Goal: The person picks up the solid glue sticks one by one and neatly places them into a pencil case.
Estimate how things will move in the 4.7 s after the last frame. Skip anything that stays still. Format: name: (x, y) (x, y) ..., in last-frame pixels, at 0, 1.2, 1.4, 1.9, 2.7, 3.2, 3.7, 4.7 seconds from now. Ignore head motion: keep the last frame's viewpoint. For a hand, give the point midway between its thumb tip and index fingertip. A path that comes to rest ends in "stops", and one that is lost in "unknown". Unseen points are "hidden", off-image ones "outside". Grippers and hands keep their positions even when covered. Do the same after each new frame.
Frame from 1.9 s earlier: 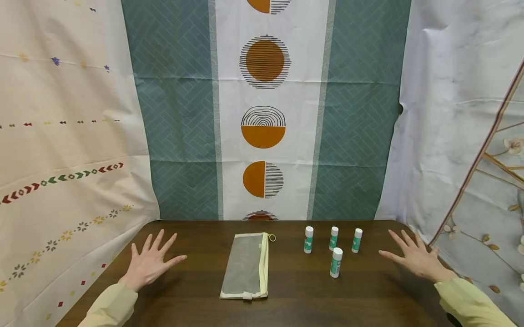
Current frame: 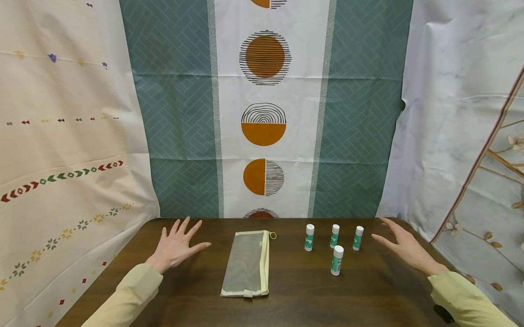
left hand: (200, 234) (224, 229) (227, 230) (235, 232) (250, 240) (256, 245) (262, 251) (262, 259)
right hand: (376, 227) (354, 238) (352, 242) (349, 242) (342, 247) (340, 249) (338, 250) (334, 253)

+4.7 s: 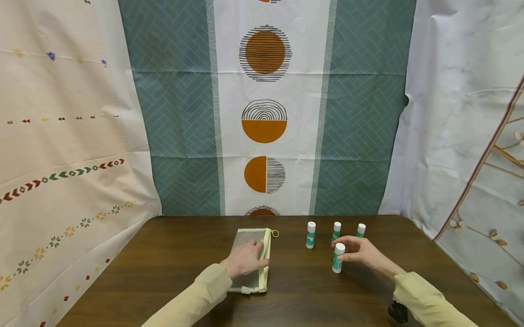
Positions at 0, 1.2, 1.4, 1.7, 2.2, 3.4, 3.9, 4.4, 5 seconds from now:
green and white glue stick: (338, 258) (338, 258) (337, 257) (333, 255) (326, 254) (296, 248) (287, 244) (281, 238) (275, 240)
left hand: (263, 257) (249, 255) (249, 254) (250, 251) stops
right hand: (336, 251) (336, 250) (335, 249) (332, 248) (324, 246) (294, 239) (284, 236) (280, 229) (275, 230)

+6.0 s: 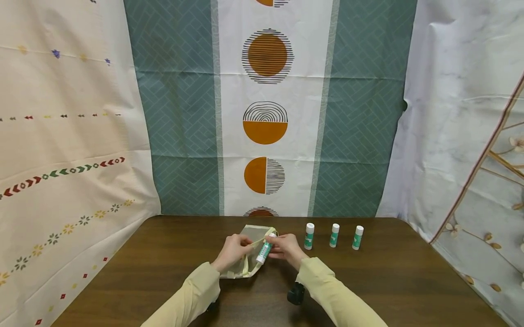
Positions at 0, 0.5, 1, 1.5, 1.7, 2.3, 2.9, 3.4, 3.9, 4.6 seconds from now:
green and white glue stick: (265, 249) (263, 252) (261, 253) (261, 253) (261, 253) (252, 250) stops
right hand: (265, 240) (263, 245) (262, 246) (261, 246) (261, 246) (262, 245) (265, 243) (269, 240) (276, 237) (285, 227)

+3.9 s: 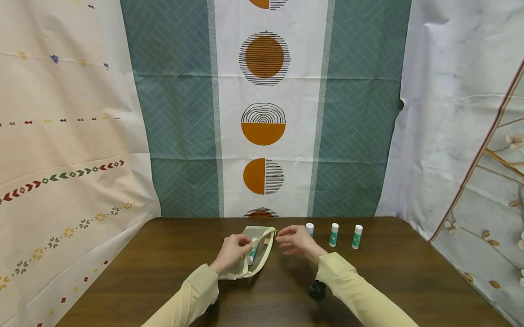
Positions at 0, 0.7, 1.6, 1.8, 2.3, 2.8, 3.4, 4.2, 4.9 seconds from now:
right hand: (276, 237) (284, 227) (305, 211) (307, 210) (307, 214) (306, 218) (305, 221) (305, 224) (306, 230)

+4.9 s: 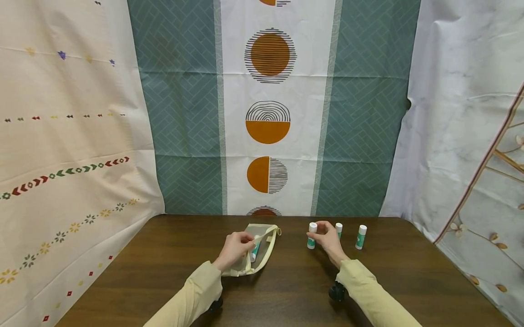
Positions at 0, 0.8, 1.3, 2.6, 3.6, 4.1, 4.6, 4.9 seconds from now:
green and white glue stick: (312, 235) (309, 235) (306, 233) (295, 236) (283, 238) (278, 239) (274, 242) (271, 245)
right hand: (309, 230) (308, 228) (305, 226) (295, 227) (284, 229) (278, 231) (276, 234) (272, 237)

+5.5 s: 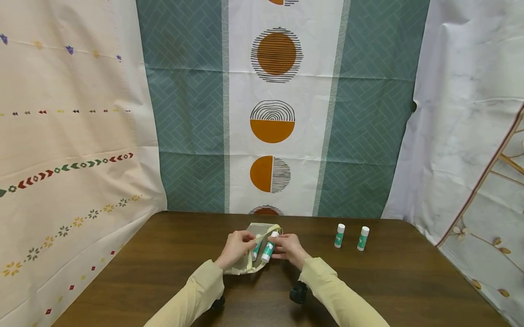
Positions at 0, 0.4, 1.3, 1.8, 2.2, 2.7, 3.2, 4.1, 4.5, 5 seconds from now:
right hand: (270, 239) (267, 240) (265, 242) (264, 243) (264, 245) (266, 242) (268, 240) (278, 234) (282, 232) (289, 226)

